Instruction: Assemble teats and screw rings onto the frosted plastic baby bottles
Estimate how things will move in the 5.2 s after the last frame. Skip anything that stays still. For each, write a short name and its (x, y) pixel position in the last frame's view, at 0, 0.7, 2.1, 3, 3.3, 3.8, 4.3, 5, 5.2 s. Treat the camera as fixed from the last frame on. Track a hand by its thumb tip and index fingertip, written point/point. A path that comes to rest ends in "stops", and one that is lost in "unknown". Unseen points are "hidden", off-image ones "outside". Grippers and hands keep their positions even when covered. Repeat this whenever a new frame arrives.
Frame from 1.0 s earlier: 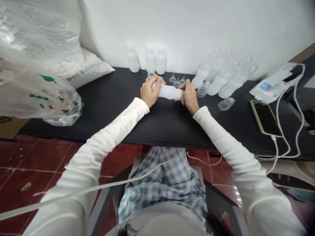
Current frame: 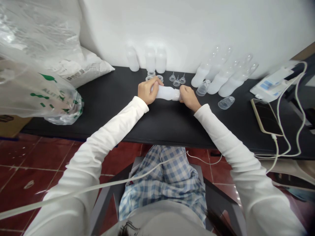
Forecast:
frosted baby bottle with teat and ring: (169, 94) (166, 89) (166, 91) (167, 93) (169, 91) (174, 83) (191, 52) (190, 70) (191, 69)
left hand: (158, 80)/(162, 85) (154, 73)/(159, 84) (153, 74)/(159, 83) (155, 79)/(161, 83) (157, 78)/(161, 82) (157, 77)/(161, 84) (145, 75)/(146, 73) (157, 84)/(153, 78) (156, 85)/(152, 79)
right hand: (179, 83)/(180, 93) (175, 86)/(176, 85) (174, 87)/(173, 86) (179, 84)/(175, 91) (179, 80)/(178, 92) (182, 75)/(184, 72) (191, 34)/(203, 29) (189, 50)/(198, 43) (182, 65)/(183, 57)

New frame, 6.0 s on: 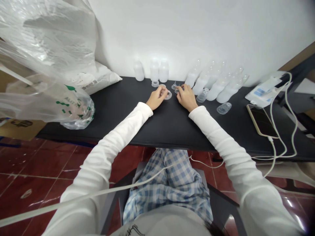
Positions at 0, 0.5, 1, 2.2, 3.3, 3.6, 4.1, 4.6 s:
clear silicone teat: (177, 90) (176, 90) (171, 95) (171, 96) (168, 100) stops
left hand: (168, 90)/(167, 93) (163, 85)/(162, 90) (168, 88)/(166, 91) (173, 96)/(169, 93) stops
right hand: (178, 92)/(176, 88) (174, 92)/(173, 88) (171, 94)/(171, 92) (170, 93)/(170, 93) (166, 96)/(168, 97) (169, 94)/(169, 94) stops

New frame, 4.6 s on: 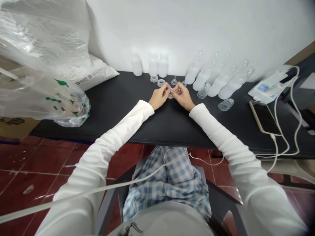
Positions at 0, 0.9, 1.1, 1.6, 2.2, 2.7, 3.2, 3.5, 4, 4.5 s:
right hand: (168, 90)/(172, 91) (166, 92)/(171, 93) (166, 91)/(170, 92) (167, 91)/(169, 88) (168, 90)/(171, 89) (168, 89)/(170, 85) (168, 90)/(169, 87) (168, 89)/(169, 87) (166, 91)/(170, 91) (177, 83)/(173, 87)

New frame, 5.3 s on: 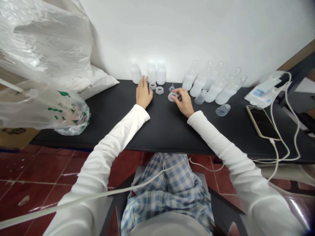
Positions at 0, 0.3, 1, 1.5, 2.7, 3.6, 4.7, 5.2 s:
frosted baby bottle body: (135, 73) (135, 73) (143, 80) (163, 96) (161, 98) (163, 103) (162, 101) (160, 102)
translucent screw ring: (172, 97) (175, 99) (174, 100) (173, 98) (173, 96) (175, 103) (174, 97) (172, 101)
left hand: (151, 90)/(149, 78) (140, 78)/(132, 69) (144, 87)/(137, 79) (161, 99)/(161, 89) (157, 89)/(157, 96) (158, 96)/(159, 98) (158, 88)/(158, 100) (156, 89)/(156, 100)
right hand: (170, 95)/(171, 93) (172, 98)/(171, 95) (171, 102)/(173, 96) (172, 103)/(172, 95) (171, 100)/(174, 93) (175, 96)/(173, 92) (173, 100)/(173, 95) (170, 102)/(171, 97)

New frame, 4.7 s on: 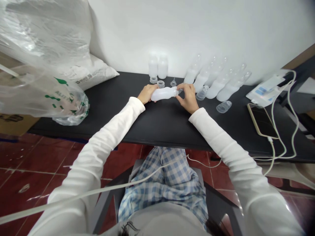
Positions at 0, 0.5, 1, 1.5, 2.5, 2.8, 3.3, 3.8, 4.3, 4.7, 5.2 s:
clear plastic bottle cap: (204, 90) (204, 90) (204, 90) (204, 90) (204, 90) (204, 90) (204, 90) (204, 90) (206, 87) (215, 78) (183, 89)
right hand: (174, 95)/(175, 90) (171, 97)/(173, 91) (169, 101)/(171, 92) (168, 102)/(171, 94) (171, 99)/(174, 94) (177, 88)/(176, 95) (174, 96)/(176, 88) (179, 88)/(181, 90) (197, 84)/(205, 85) (212, 69)/(211, 72) (187, 87)/(180, 82)

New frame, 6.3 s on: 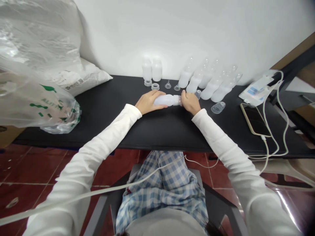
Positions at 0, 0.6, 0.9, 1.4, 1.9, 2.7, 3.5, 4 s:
frosted baby bottle body: (165, 100) (165, 98) (167, 95) (168, 93) (179, 90) (191, 84) stops
translucent screw ring: (176, 100) (176, 97) (179, 95) (178, 91) (184, 79) hidden hidden hidden
clear plastic bottle cap: (176, 97) (180, 97) (184, 95) (181, 91) (187, 73) (197, 70) stops
left hand: (166, 105)/(164, 95) (166, 101)/(165, 95) (168, 102)/(167, 90) (168, 100)/(164, 89) (182, 95)/(178, 90) (190, 89)/(187, 87) (170, 88)/(173, 85) (158, 92)/(160, 86)

